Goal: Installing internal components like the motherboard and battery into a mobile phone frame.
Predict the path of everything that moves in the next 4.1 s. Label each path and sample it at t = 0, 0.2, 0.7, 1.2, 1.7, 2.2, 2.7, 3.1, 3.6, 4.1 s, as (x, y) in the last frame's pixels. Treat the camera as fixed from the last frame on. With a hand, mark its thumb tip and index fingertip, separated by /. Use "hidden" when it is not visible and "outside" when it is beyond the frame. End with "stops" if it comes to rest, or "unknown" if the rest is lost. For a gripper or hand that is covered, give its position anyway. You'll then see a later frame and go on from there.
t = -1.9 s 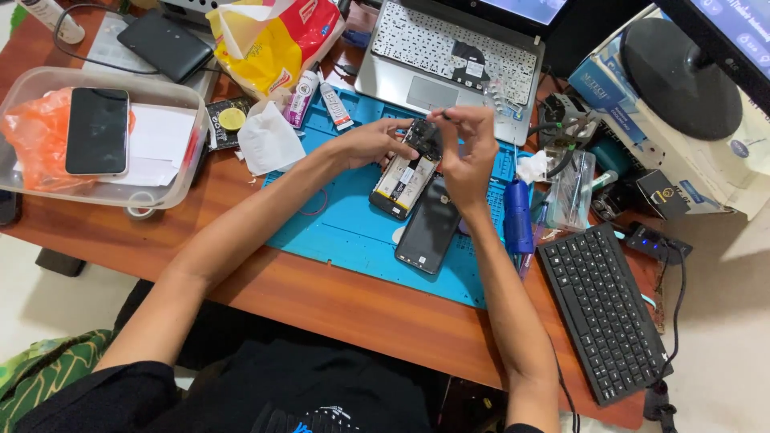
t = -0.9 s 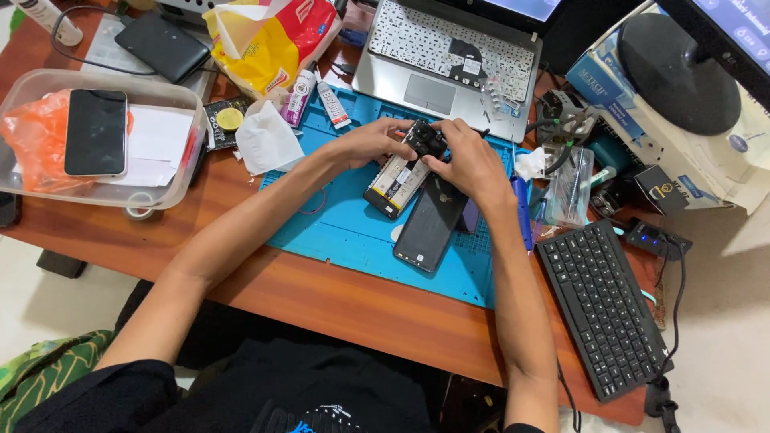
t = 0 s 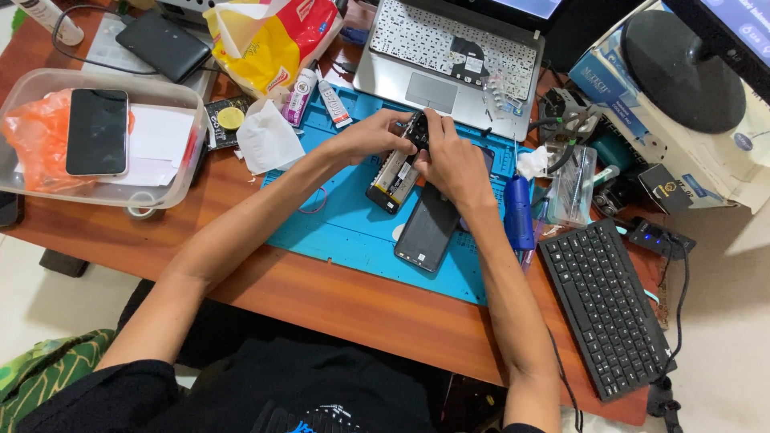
right hand: (427, 155)/(426, 111) (427, 154)/(427, 113) (435, 152)/(431, 118) (428, 155)/(432, 119) (433, 155)/(431, 119) (432, 158)/(431, 121) (430, 155)/(429, 119) (432, 155)/(431, 120) (434, 153)/(433, 119) (437, 142)/(432, 126)

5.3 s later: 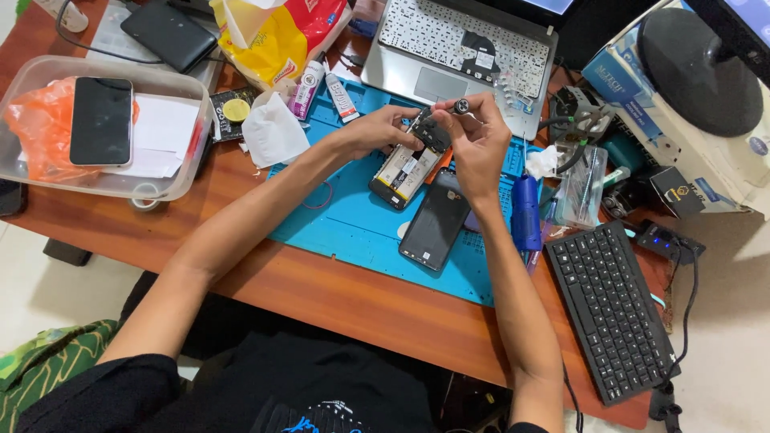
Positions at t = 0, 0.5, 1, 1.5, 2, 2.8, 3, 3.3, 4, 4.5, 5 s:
metal precision screwdriver: (452, 109) (449, 114) (483, 104) (473, 105) (459, 108) (446, 116) (447, 115) (447, 119) (452, 110) (449, 110) (441, 116)
left hand: (431, 155)/(428, 113) (424, 151)/(422, 111) (428, 149)/(449, 119) (429, 155)/(448, 109) (429, 153)/(445, 107) (423, 151)/(432, 109) (426, 151)/(435, 109) (424, 152)/(431, 110) stops
right hand: (437, 110)/(447, 105) (429, 115)/(445, 114) (480, 96)/(498, 105) (459, 102)/(475, 102) (448, 110)/(463, 109) (437, 118)/(443, 116) (437, 117)/(444, 115) (433, 124)/(451, 119) (443, 118)/(452, 104) (444, 115)/(455, 108) (443, 117)/(453, 112)

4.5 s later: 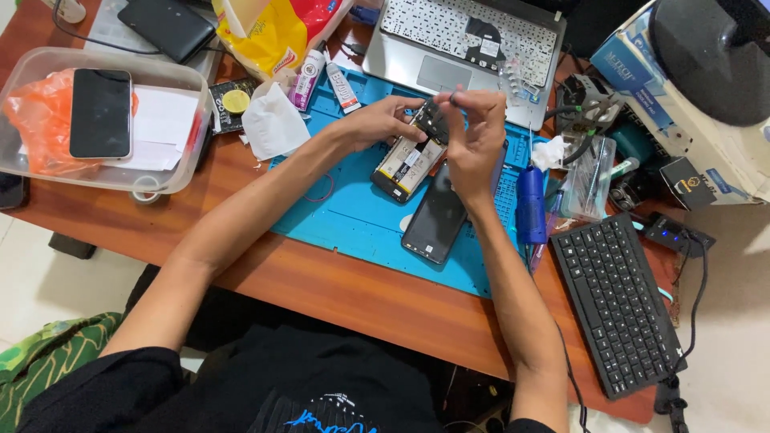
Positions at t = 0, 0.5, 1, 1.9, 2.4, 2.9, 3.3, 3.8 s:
metal precision screwdriver: (452, 100) (443, 106) (460, 94) (476, 114) (480, 118) (485, 121) (498, 119) (510, 132)
small black plastic motherboard cover: (433, 121) (431, 121) (438, 123) (443, 122) (442, 123) (445, 124) (452, 124) (466, 146)
left hand: (431, 146)/(436, 103) (425, 145)/(433, 104) (424, 141)/(446, 100) (422, 135)/(447, 86) (414, 142)/(446, 91) (414, 142)/(450, 95) (414, 140)/(439, 103) (415, 137)/(428, 90)
right hand: (447, 105)/(458, 97) (446, 107)/(456, 102) (459, 98)/(473, 81) (439, 137)/(461, 98) (447, 149)/(459, 118) (461, 121)/(462, 118) (471, 123)/(470, 122) (478, 143)/(479, 142)

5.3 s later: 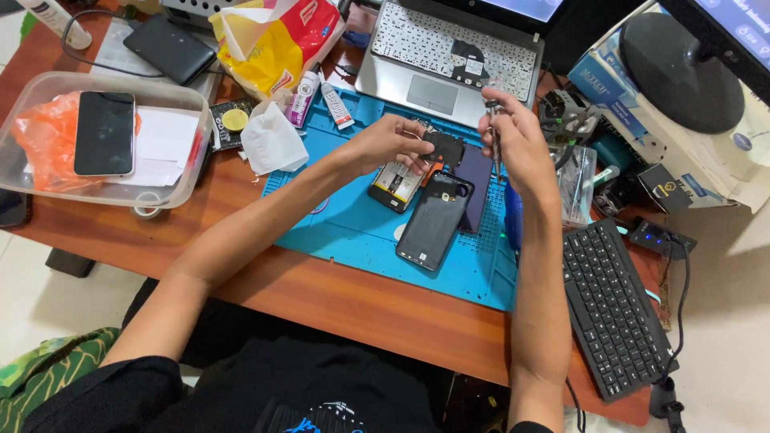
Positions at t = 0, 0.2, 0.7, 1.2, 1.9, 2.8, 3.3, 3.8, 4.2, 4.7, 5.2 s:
open phone frame with battery: (399, 178) (399, 178) (399, 178) (399, 178) (399, 178) (405, 170) (405, 169) (405, 168) (408, 168) (378, 92) (375, 91)
metal precision screwdriver: (494, 138) (462, 136) (453, 140) (479, 131) (473, 172) (460, 158) (462, 167) (466, 167) (464, 169) (445, 152) (478, 91)
small black plastic motherboard cover: (444, 148) (439, 148) (442, 151) (443, 146) (446, 180) (424, 200) stops
black phone back cover: (434, 221) (434, 221) (434, 221) (434, 221) (434, 221) (434, 221) (434, 221) (429, 221) (426, 225) (407, 205) (401, 204)
phone motherboard: (421, 127) (421, 127) (421, 127) (421, 127) (421, 127) (424, 138) (424, 137) (424, 136) (426, 137) (387, 50) (389, 49)
left hand: (428, 151)/(431, 148) (434, 150)/(430, 152) (437, 153)/(433, 154) (436, 146)/(427, 148) (423, 108)/(432, 111) (412, 136)/(409, 119) (421, 164)/(410, 119) (423, 169)/(403, 119) (431, 152)/(398, 148) (377, 66)/(377, 64) (378, 62)/(380, 59)
right hand: (497, 121)/(483, 92) (466, 111)/(479, 74) (454, 113)/(480, 80) (484, 103)/(487, 85) (464, 192)/(469, 186) (460, 162)/(460, 169) (459, 172)/(466, 177) (453, 182)/(469, 179) (463, 185)/(467, 188) (436, 161)/(445, 166) (470, 100)/(467, 96)

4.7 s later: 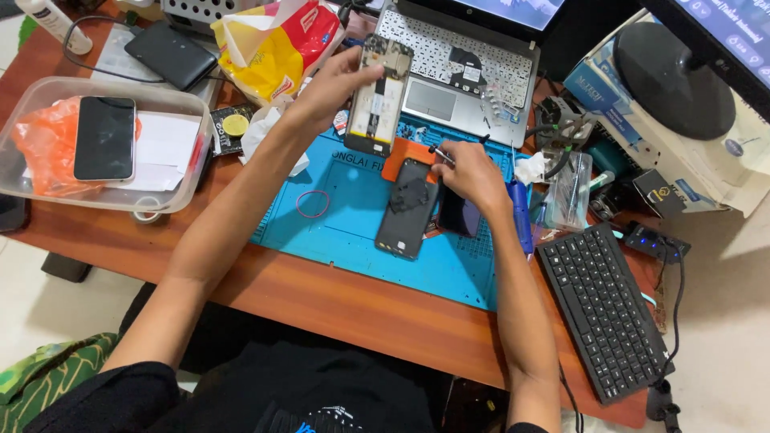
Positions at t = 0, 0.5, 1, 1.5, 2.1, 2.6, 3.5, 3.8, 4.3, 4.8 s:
open phone frame with battery: (379, 97) (377, 96) (391, 109) (396, 122) (408, 139) (408, 148) (412, 157) (411, 158) stops
metal precision screwdriver: (444, 156) (477, 97) (478, 109) (472, 113) (469, 113) hidden hidden hidden hidden hidden
phone motherboard: (389, 57) (390, 56) (408, 70) (410, 83) (427, 102) (428, 111) (438, 122) (438, 124) stops
left hand: (378, 72)/(377, 69) (379, 68)/(381, 65) (399, 76)/(398, 87) (407, 84)/(421, 106) (422, 89)/(437, 127) (425, 89)/(446, 140) (431, 104)/(451, 150) (434, 105)/(452, 154) (438, 108)/(452, 159) (437, 110)/(450, 163)
right hand: (435, 166)/(444, 170) (469, 106)/(467, 102) (474, 107)/(476, 108) (474, 108)/(486, 96) (474, 103)/(480, 90) (446, 116)/(448, 103) (449, 122)/(449, 106) (453, 124)/(452, 106) (464, 124)/(456, 109) (463, 129)/(452, 118)

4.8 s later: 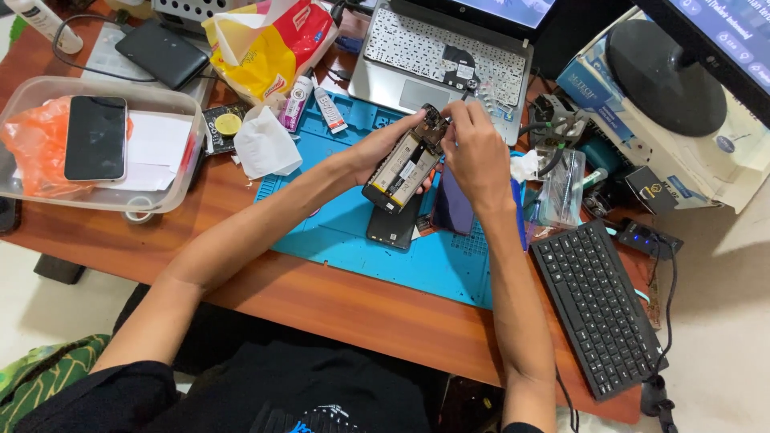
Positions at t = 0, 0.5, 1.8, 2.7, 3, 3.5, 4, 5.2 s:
open phone frame with battery: (405, 162) (406, 165) (402, 164) (383, 129) (349, 104) (354, 141) (353, 146) (346, 166)
phone motherboard: (432, 127) (431, 131) (434, 128) (459, 108) (449, 113) (445, 122) (441, 127) (428, 137)
left hand: (429, 109)/(442, 162) (431, 112)/(443, 162) (430, 112)/(441, 160) (402, 86)/(404, 104) (361, 66)/(353, 51) (367, 110)/(368, 94) (370, 111)/(368, 97) (418, 144)/(422, 133)
right hand: (455, 128)/(444, 116) (456, 134)/(449, 129) (457, 128)/(450, 119) (470, 107)/(473, 83) (457, 113)/(459, 92) (452, 120)/(452, 98) (446, 125)/(446, 104) (437, 133)/(429, 113)

